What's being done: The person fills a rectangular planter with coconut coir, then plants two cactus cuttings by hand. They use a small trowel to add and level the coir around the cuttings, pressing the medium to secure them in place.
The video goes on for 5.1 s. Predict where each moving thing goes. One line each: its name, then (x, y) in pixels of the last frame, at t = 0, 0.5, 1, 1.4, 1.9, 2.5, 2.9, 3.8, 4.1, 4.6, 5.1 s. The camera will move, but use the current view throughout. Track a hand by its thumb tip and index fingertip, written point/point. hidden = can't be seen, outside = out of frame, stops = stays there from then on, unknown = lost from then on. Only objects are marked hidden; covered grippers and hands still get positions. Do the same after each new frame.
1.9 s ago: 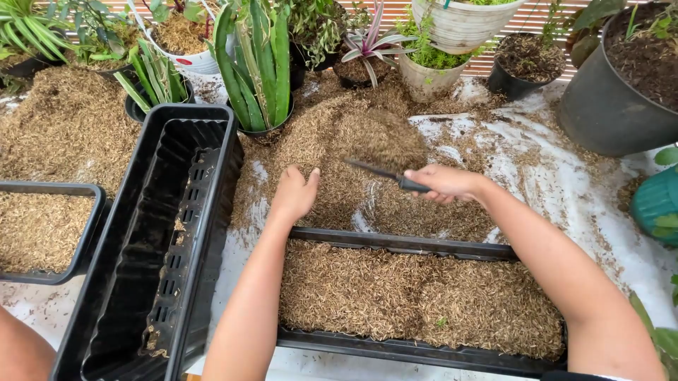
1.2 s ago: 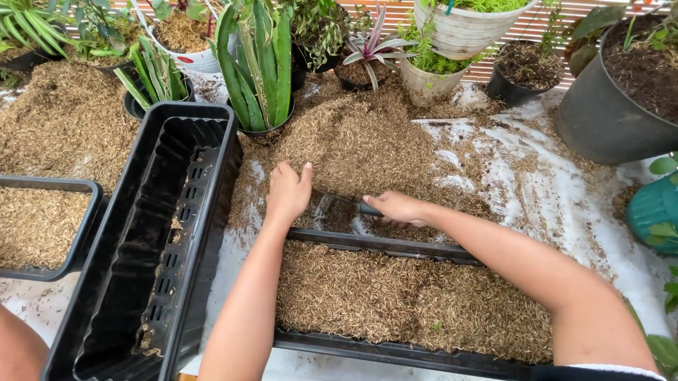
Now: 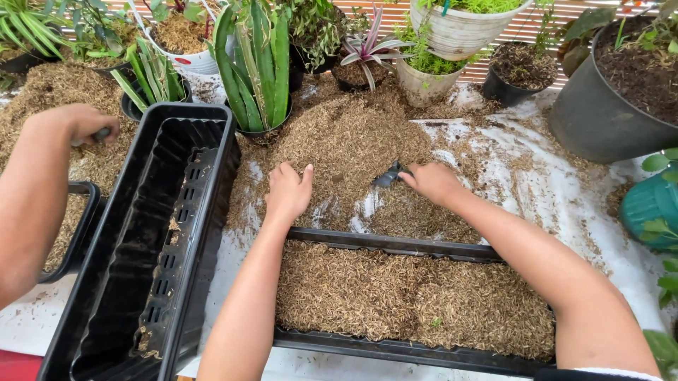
small black garden trowel: (392, 175) (425, 167) (463, 268) (456, 307) (470, 322) (511, 314) (454, 296) (518, 333) (537, 246) (444, 163) (405, 158)
right hand: (400, 178)/(412, 179) (437, 171)/(446, 173) (489, 280)/(504, 269) (493, 325)/(510, 320) (502, 340)/(524, 335) (558, 341)/(563, 338) (483, 310)/(490, 316) (560, 348)/(573, 359) (582, 265)/(579, 267) (445, 178)/(460, 174) (405, 159)/(413, 162)

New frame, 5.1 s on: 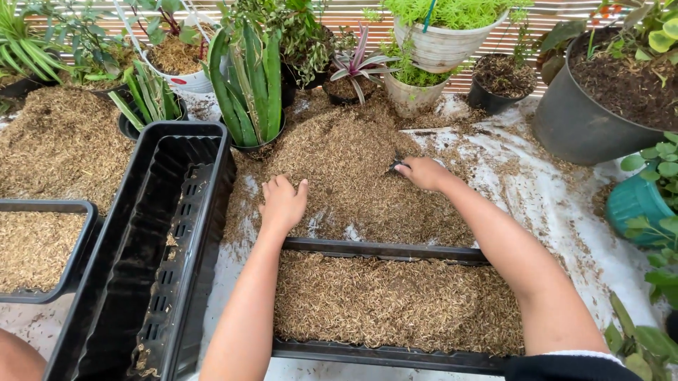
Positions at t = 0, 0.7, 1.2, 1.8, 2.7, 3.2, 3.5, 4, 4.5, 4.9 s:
small black garden trowel: (395, 166) (491, 244) (534, 295) (470, 315) (455, 301) (467, 307) (521, 308) (536, 338) (586, 319) (601, 357)
right hand: (395, 168)/(403, 171) (509, 252)/(510, 253) (573, 335)/(584, 310) (500, 333)/(508, 336) (493, 312)/(492, 313) (500, 324)/(505, 318) (556, 330)/(558, 335) (574, 363)/(577, 368) (616, 360)/(645, 367) outside

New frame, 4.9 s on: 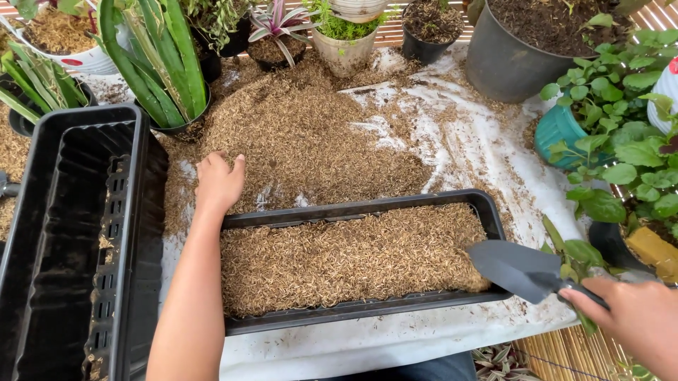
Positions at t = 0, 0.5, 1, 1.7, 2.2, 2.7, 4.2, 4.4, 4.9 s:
small black garden trowel: (536, 275) (488, 272) (465, 259) (437, 253) (446, 206) (374, 168) stops
left hand: (242, 155)/(222, 154) (241, 155)/(221, 154) (239, 155)/(221, 154) (239, 156)/(219, 157) (239, 155)/(217, 154) (238, 155)/(221, 157) (240, 296)/(224, 296) (249, 296)/(241, 283) (244, 300)/(220, 298)
right hand: (565, 298)/(594, 307) (523, 281)/(518, 260) (503, 263)/(489, 240) (476, 244)/(466, 248) (493, 204)/(480, 209) (397, 169)/(395, 167) (255, 293)/(240, 278) (261, 289)/(264, 279) (264, 283)/(242, 279)

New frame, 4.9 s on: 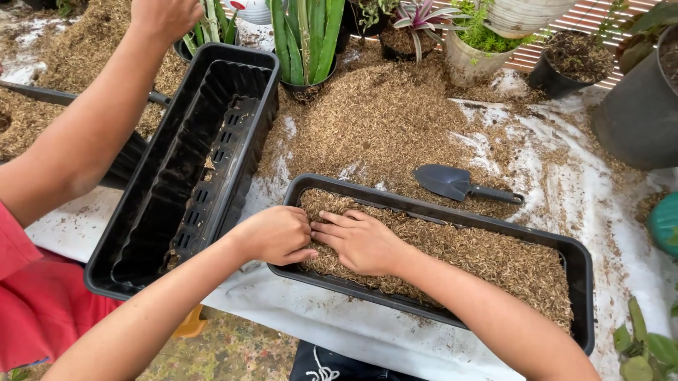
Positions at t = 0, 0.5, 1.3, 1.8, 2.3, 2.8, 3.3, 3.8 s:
left hand: (317, 254)/(294, 244) (324, 261)/(312, 248) (325, 250)/(305, 242) (321, 246)/(298, 239) (322, 255)/(306, 241) (329, 232)/(312, 232) (348, 27)/(326, 6) (343, 8)/outside
right hand: (338, 246)/(318, 235) (340, 254)/(342, 248) (337, 254)/(340, 245) (339, 253)/(334, 242) (334, 252)/(338, 238) (338, 250)/(344, 245) stops

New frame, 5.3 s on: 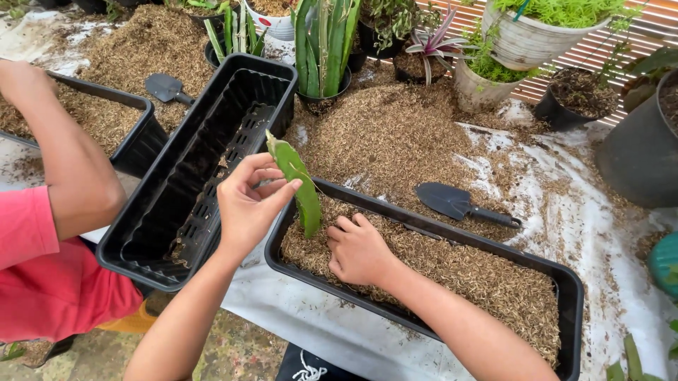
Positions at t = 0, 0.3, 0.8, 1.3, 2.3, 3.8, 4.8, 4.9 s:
small black garden trowel: (462, 204) (462, 204) (462, 204) (462, 204) (462, 204) (498, 181) (440, 164) (441, 171)
green cactus cutting: (298, 184) (303, 196) (304, 189) (310, 198) (310, 205) (305, 210) stops
left hand: (297, 185)/(282, 159) (304, 197)/(287, 175) (318, 209)/(289, 174) (322, 218)/(313, 200) (322, 220)/(315, 205) (319, 225)/(314, 212) stops
right hand: (337, 257)/(340, 250) (335, 252)/(338, 244) (307, 228)/(313, 197) (311, 232)/(311, 206) (361, 282)/(373, 230) (521, 199)/(520, 204) (440, 170)/(440, 170) (440, 178)/(445, 170)

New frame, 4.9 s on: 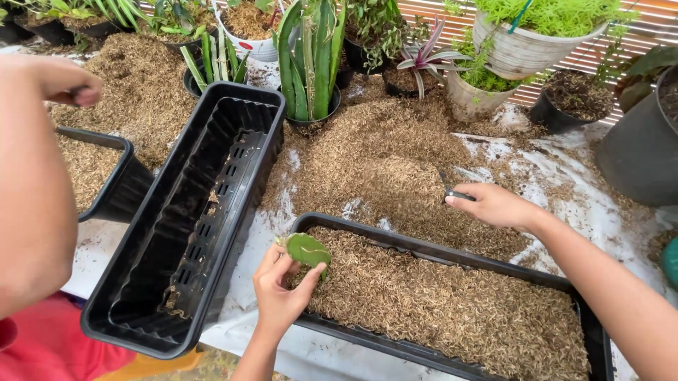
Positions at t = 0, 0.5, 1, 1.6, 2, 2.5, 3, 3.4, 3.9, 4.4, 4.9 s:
small black garden trowel: (445, 190) (380, 244) (386, 258) (388, 258) (398, 294) (473, 219) (454, 166) (412, 168) (440, 194) (429, 295) (353, 328)
left hand: (322, 265)/(317, 251) (322, 263)/(311, 244) (322, 263)/(315, 256) (321, 263)/(313, 257) (321, 261)/(313, 254) (322, 266)/(315, 260) (321, 264)/(315, 256) (321, 264)/(314, 253) (323, 263)/(314, 256) (321, 269)/(309, 261) (319, 267)/(305, 259)
right hand: (446, 200)/(448, 189) (394, 257)/(403, 249) (412, 274)/(416, 249) (417, 282)/(423, 254) (428, 325)/(431, 296) (501, 248)/(508, 249) (459, 177)/(467, 183) (411, 172)/(419, 171) (450, 200)/(454, 213) (449, 301)/(461, 315) (369, 308)/(378, 327)

